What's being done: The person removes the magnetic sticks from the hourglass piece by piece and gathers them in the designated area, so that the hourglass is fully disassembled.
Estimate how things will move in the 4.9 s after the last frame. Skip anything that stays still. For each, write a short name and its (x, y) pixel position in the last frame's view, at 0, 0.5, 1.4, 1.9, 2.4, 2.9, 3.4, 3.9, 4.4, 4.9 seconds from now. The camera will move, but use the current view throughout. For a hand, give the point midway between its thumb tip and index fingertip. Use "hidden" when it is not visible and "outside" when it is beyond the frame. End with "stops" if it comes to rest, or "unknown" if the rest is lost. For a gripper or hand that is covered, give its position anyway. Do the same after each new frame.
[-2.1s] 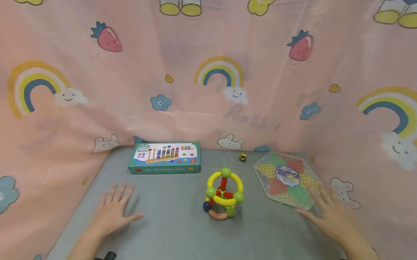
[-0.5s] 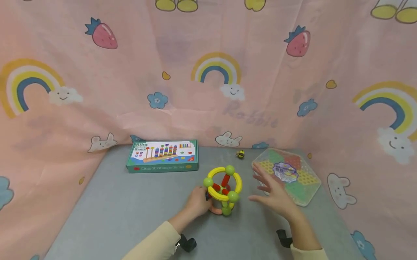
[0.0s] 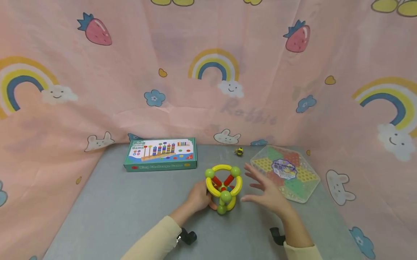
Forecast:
yellow curved magnetic stick: (212, 189) (210, 184) (211, 182) (210, 184) (208, 183) (207, 183) (194, 185) (167, 187) (147, 202) (149, 209)
yellow curved magnetic stick: (222, 167) (228, 168) stops
green magnetic ball: (235, 172) (240, 177) (241, 179) stops
left hand: (220, 190) (221, 187) (221, 177) (221, 180) (221, 181) (217, 182) (205, 182) (178, 185) (160, 199) (161, 208)

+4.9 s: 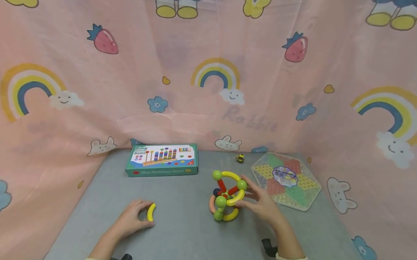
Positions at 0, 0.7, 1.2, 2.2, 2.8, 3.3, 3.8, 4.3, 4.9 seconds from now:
green magnetic ball: (218, 176) (217, 176) (217, 176) (216, 175) (216, 176) (217, 175) (216, 173) (207, 171) (171, 175)
left hand: (162, 213) (182, 190) (216, 175) (228, 178) (228, 177) (228, 176) (227, 173) (216, 171) (180, 174)

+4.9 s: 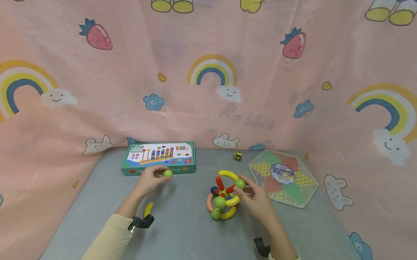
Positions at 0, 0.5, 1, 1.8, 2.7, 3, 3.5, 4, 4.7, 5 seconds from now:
green magnetic ball: (168, 174) (159, 186) stops
yellow curved magnetic stick: (229, 173) (229, 174) (229, 174) (228, 173) (225, 175) (223, 175) (222, 175) (220, 175) (219, 177) (219, 178)
green magnetic ball: (240, 184) (240, 184) (240, 184) (240, 184) (239, 182) (238, 179) (236, 175) (233, 173) stops
yellow curved magnetic stick: (233, 201) (233, 201) (233, 201) (234, 201) (238, 201) (241, 199) (244, 184) (242, 182) stops
left hand: (177, 173) (168, 184) (167, 180) (216, 194) (223, 202) (224, 204) (225, 205) (224, 204) (221, 209) (220, 211)

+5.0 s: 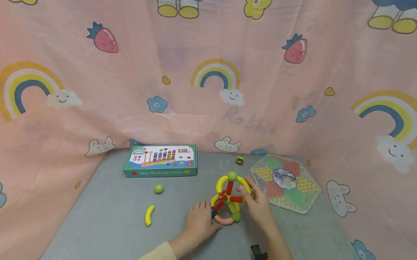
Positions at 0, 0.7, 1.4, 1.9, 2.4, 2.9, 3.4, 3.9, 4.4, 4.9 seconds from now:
yellow curved magnetic stick: (221, 181) (220, 185) (218, 184) (208, 184) (194, 181) (174, 192) (158, 211) (154, 213) stops
left hand: (221, 214) (232, 178) (232, 176) (220, 172) (207, 179) (187, 192) (172, 211) (168, 214) (166, 216) (160, 209)

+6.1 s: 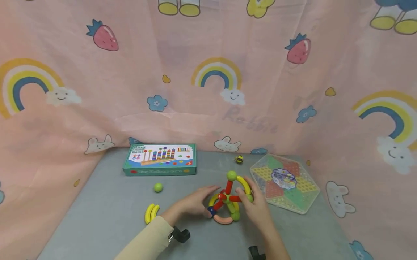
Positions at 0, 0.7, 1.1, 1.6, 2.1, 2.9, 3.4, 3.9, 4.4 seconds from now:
green magnetic ball: (232, 176) (229, 176) (223, 180) (224, 178) (222, 181) (214, 176) (192, 176) (173, 179) (168, 185)
yellow curved magnetic stick: (244, 183) (242, 183) (237, 181) (238, 181) (237, 180) stops
left hand: (223, 200) (228, 206) (229, 209) (228, 180) (233, 182) (225, 173) (202, 175) (181, 177) (177, 184)

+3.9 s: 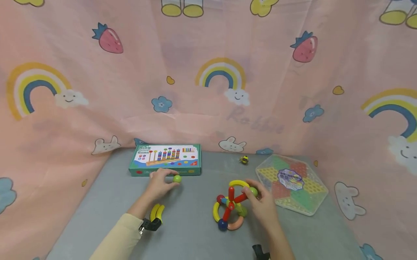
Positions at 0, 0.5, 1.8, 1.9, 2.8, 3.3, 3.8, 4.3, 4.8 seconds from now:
green magnetic ball: (177, 179) (172, 185) stops
yellow curved magnetic stick: (238, 182) (239, 182) (240, 182) (240, 182) (235, 181) (235, 181) (235, 181) (232, 179) (214, 174)
left hand: (186, 178) (181, 184) (229, 208) (229, 209) (232, 212) (232, 181) (240, 179) (238, 180) (222, 169)

